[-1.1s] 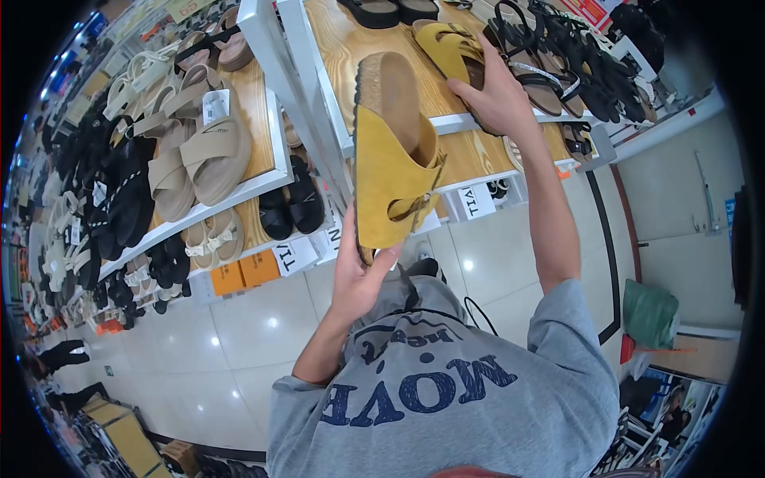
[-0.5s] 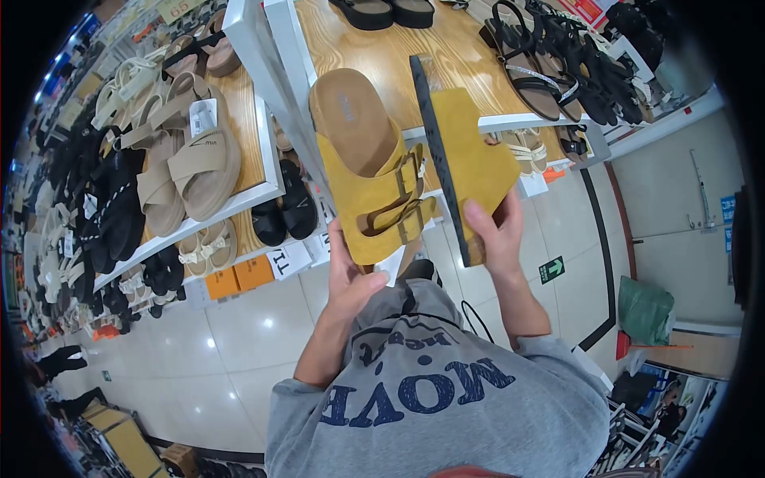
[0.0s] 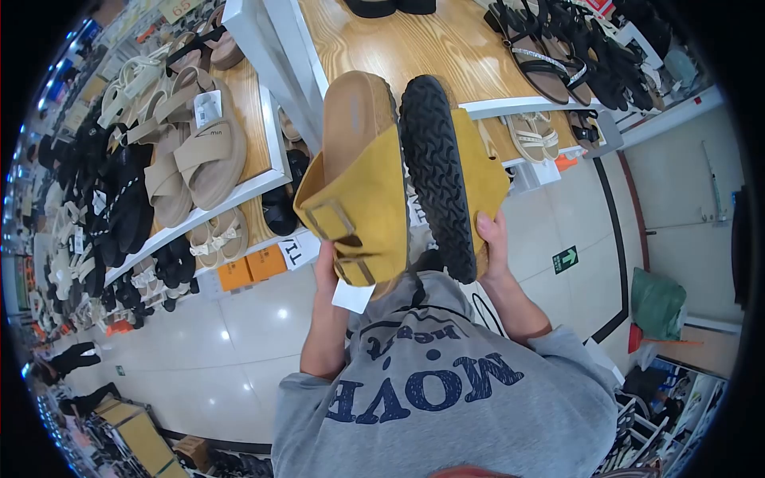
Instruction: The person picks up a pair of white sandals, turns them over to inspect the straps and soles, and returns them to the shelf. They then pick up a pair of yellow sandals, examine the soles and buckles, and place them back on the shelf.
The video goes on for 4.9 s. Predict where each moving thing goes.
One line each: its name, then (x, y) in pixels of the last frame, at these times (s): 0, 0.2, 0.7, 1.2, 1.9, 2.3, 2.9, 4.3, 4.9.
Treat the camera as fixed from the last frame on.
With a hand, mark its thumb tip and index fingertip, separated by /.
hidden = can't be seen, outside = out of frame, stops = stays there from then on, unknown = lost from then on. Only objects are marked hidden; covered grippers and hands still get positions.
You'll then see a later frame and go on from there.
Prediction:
yellow buckle sandal with white tag: (356, 185) (385, 195) (387, 225) (354, 244) (371, 266) (354, 265) (376, 260) (367, 263) (373, 268)
yellow buckle sandal: (454, 177) (463, 191) (452, 214) (421, 233) (421, 278) (420, 260) (432, 258) stops
left hand: (323, 236)/(354, 206) (359, 241)/(365, 213) (340, 279)/(365, 232) (355, 263)/(367, 234) (344, 300)/(372, 266) (352, 310)/(364, 262) (389, 303)/(362, 254) (388, 314)/(352, 247) (392, 319)/(352, 245)
right hand: (480, 218)/(456, 187) (467, 229)/(454, 200) (442, 260)/(446, 216) (424, 280)/(438, 197) (437, 305)/(409, 331) (433, 276)/(432, 223) (429, 275)/(435, 218) (422, 299)/(426, 221) (426, 305)/(431, 221)

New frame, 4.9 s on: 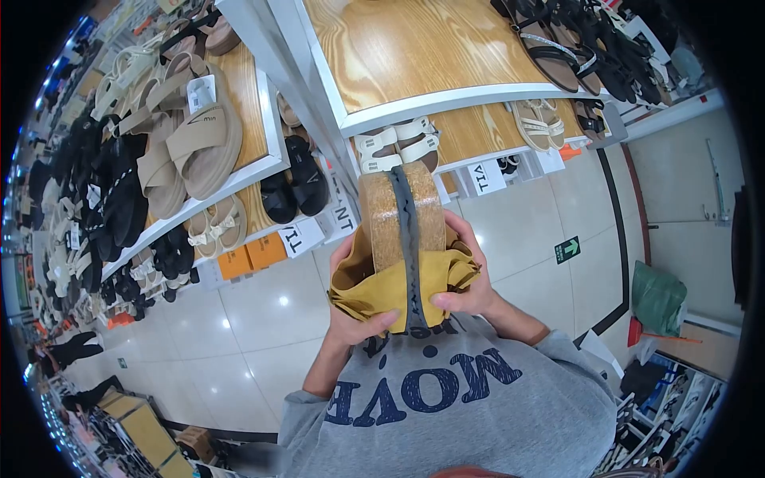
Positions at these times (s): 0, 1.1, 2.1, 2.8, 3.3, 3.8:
yellow buckle sandal with white tag: (375, 258) (408, 193) (472, 32) (471, 27) (470, 23) (463, 26)
yellow buckle sandal: (435, 251) (485, 183) (580, 56) outside (384, 31) (398, 41)
left hand: (395, 312)/(353, 234) (431, 280)/(375, 165) (484, 24)/(434, 4) (507, 84)/(399, 1) (384, 61)/(342, 32) (401, 86)/(364, 42)
right hand: (431, 298)/(437, 210) (485, 265)/(485, 141) (612, 71)/(560, 48) (519, 16)/outside (504, 60)/(503, 25) (487, 106)/(491, 29)

